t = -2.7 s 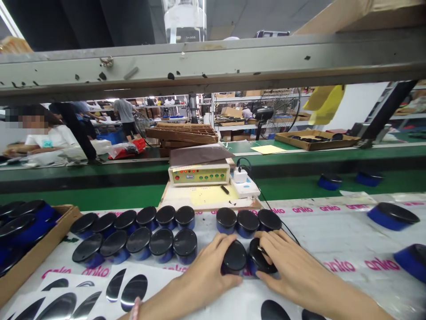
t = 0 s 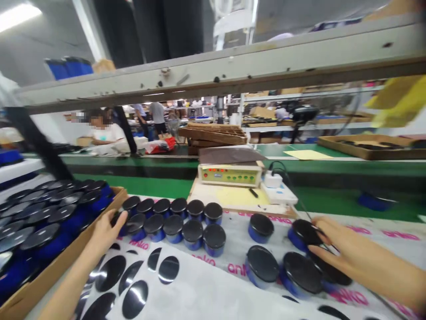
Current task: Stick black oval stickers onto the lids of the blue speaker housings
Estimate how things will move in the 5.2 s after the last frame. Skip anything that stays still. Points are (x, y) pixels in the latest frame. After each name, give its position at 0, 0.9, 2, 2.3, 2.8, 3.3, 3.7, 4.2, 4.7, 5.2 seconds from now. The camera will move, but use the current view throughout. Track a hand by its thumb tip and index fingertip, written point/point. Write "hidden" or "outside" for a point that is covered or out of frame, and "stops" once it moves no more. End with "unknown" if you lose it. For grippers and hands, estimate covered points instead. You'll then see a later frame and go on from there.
blue speaker housing with black lid: hidden hidden (313, 227) (312, 220) (320, 233) (320, 233) (320, 233) (309, 232) (300, 225) (300, 225)
blue speaker housing with black lid: (262, 266) (276, 271) (283, 274) (283, 274) (288, 272) (285, 273) (282, 274) (282, 274) (282, 274) (298, 260)
blue speaker housing with black lid: (301, 274) (307, 246) (297, 251) (297, 251) (297, 251) (297, 251) (297, 251) (297, 251) (297, 250) (322, 255)
blue speaker housing with black lid: (331, 268) (331, 268) (331, 268) (331, 268) (333, 270) (336, 273) (254, 213) (244, 218) (235, 222) (235, 222)
left hand: (130, 210)/(124, 207) (299, 312)/(285, 244) (272, 237)/(277, 209) (318, 247)/(303, 202) (301, 304)/(294, 254) (361, 314)/(337, 238) (259, 229)/(256, 199) (243, 232)/(256, 220) (272, 255)/(281, 236) (314, 292)/(301, 243)

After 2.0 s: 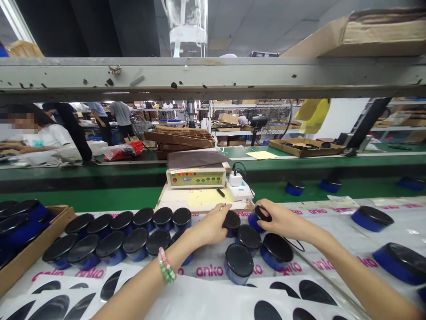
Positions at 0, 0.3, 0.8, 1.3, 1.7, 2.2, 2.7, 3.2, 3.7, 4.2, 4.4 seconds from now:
blue speaker housing with black lid: (239, 263) (239, 263) (244, 260) (241, 262) (240, 263) (240, 263) (240, 263) (252, 247) stops
blue speaker housing with black lid: (249, 240) (249, 240) (249, 240) (249, 240) (249, 240) (249, 240) (250, 238) (267, 238) (271, 241) stops
blue speaker housing with black lid: (276, 251) (276, 251) (273, 249) (269, 253) (214, 213) (206, 219) (200, 225) stops
blue speaker housing with black lid: hidden hidden hidden hidden hidden (284, 188) (284, 188) (284, 188) (282, 188) (344, 207) (360, 233)
left hand: (232, 231)/(236, 205) (262, 233)/(251, 197) (253, 287)/(248, 242) (286, 281)/(272, 223) (220, 227)/(217, 199) (207, 232)/(219, 218) (231, 249)/(238, 229) (263, 272)/(254, 232) (254, 277)/(250, 226) (255, 269)/(248, 226) (256, 270)/(245, 222)
right hand: (260, 220)/(262, 215) (266, 218)/(264, 206) (268, 244)/(275, 241) (270, 246)/(263, 225) (266, 210)/(267, 204) (263, 232)/(267, 230) (261, 250)/(257, 242) (275, 249)/(278, 249) (278, 188)/(281, 185) (330, 206)/(340, 204) (340, 215)/(356, 215)

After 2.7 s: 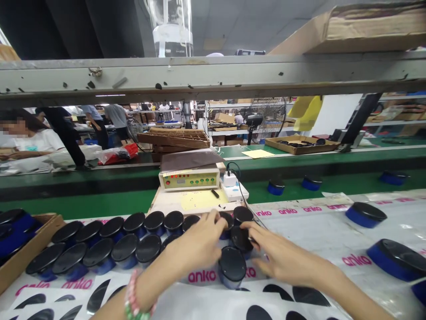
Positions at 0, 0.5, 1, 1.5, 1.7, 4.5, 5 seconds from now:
blue speaker housing with black lid: (232, 266) (245, 248) stops
blue speaker housing with black lid: (242, 239) (259, 238) (264, 240) stops
blue speaker housing with black lid: (276, 188) (276, 188) (275, 186) (336, 204) (353, 229) (332, 213) (332, 213)
black oval sticker: hidden hidden hidden hidden hidden (214, 300) (252, 205)
white sticker backing sheet: (180, 304) (180, 304) (180, 304) (180, 304) (180, 304) outside (123, 312)
left hand: (222, 251)/(230, 230) (254, 273)/(246, 232) (246, 279)/(243, 226) (247, 270)/(241, 226) (249, 271)/(238, 222) outside/(166, 288) (243, 277)/(231, 234)
right hand: (252, 251)/(249, 243) (266, 250)/(270, 249) (272, 186)/(275, 183) (323, 202)/(333, 200) (333, 211)/(349, 211) unknown

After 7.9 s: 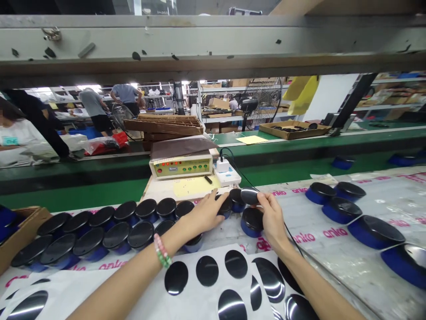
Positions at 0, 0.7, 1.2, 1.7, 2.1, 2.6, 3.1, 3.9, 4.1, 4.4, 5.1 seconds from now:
blue speaker housing with black lid: (224, 206) (225, 209) (225, 209) (225, 209) (233, 212) (252, 222) stops
blue speaker housing with black lid: (252, 221) (249, 228) (246, 221) (208, 210) (208, 209) (208, 209) (225, 269) (223, 276) stops
black oval sticker: (250, 196) (251, 198) (260, 193) (282, 186) (300, 182) (283, 178) (254, 233) (226, 274) (226, 274) (225, 274) (227, 278)
left hand: (225, 221)/(229, 195) (247, 244)/(253, 223) (246, 229)/(248, 204) (210, 216)/(210, 203) (233, 226)/(237, 206) (222, 220)/(216, 199) (235, 309)/(226, 244) (229, 308)/(225, 251) stops
right hand: (258, 193)/(256, 200) (261, 195)/(260, 203) (271, 192)/(269, 198) (289, 187)/(288, 195) (306, 182)/(303, 189) (287, 179)/(286, 187) (256, 217)/(259, 226) (231, 256)/(238, 273) (231, 256)/(237, 274) (230, 257)/(238, 273) (228, 260)/(253, 282)

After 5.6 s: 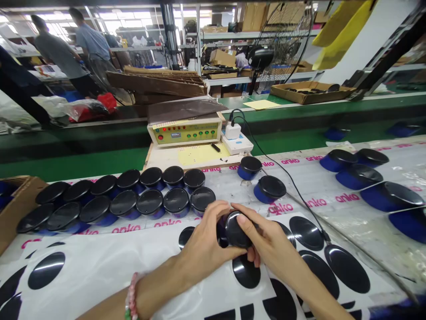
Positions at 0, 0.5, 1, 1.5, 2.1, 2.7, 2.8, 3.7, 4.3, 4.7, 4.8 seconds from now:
blue speaker housing with black lid: (270, 189) (270, 189) (270, 189) (272, 193) (270, 191) (227, 197) stops
blue speaker housing with black lid: (250, 167) (250, 167) (250, 167) (250, 167) (250, 167) (250, 167) (248, 170) (248, 177) (239, 176) stops
blue speaker housing with black lid: (234, 229) (215, 175) stops
black oval sticker: (238, 228) (215, 172) stops
left hand: (241, 247)/(232, 207) (230, 259)/(230, 226) (233, 296)/(235, 234) (234, 291)/(237, 235) (244, 285)/(247, 236) (246, 287)/(245, 236) (245, 286)/(246, 236) (243, 284)/(245, 235) (246, 290)/(241, 223) (245, 301)/(233, 213) (246, 291)/(236, 213)
right hand: (235, 220)/(228, 205) (212, 181)/(212, 164) (258, 239)/(244, 229) (268, 199)/(259, 192) (264, 196)/(255, 186) (225, 196)/(222, 179) (238, 180)/(235, 164) (243, 174)/(236, 170) (241, 189)/(235, 175) (258, 280)/(234, 266) (258, 267)/(246, 274)

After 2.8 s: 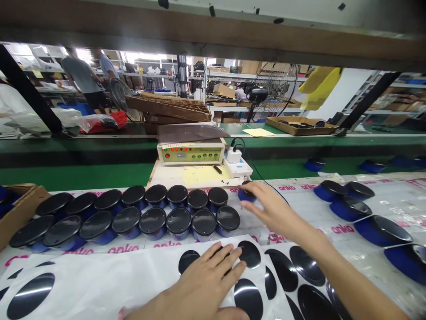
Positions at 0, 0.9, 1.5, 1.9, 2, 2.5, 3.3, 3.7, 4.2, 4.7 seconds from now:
blue speaker housing with black lid: (248, 195) (248, 201) (239, 199) stops
black oval sticker: (248, 299) (248, 299) (248, 299) (248, 299) (250, 305) (252, 205) (241, 196) stops
left hand: outside/(248, 264) outside/(246, 264) outside/(243, 250) outside/(235, 238) outside/(239, 238) (241, 273)/(229, 241) (234, 228)/(225, 206) stops
right hand: (240, 204)/(236, 188) (244, 198)/(238, 193) (242, 213)/(237, 199) (261, 318)/(235, 300) (261, 302)/(249, 309) (260, 194)/(264, 200) (247, 187)/(248, 196) (246, 188)/(250, 197) (247, 189)/(252, 198) (244, 189)/(251, 189)

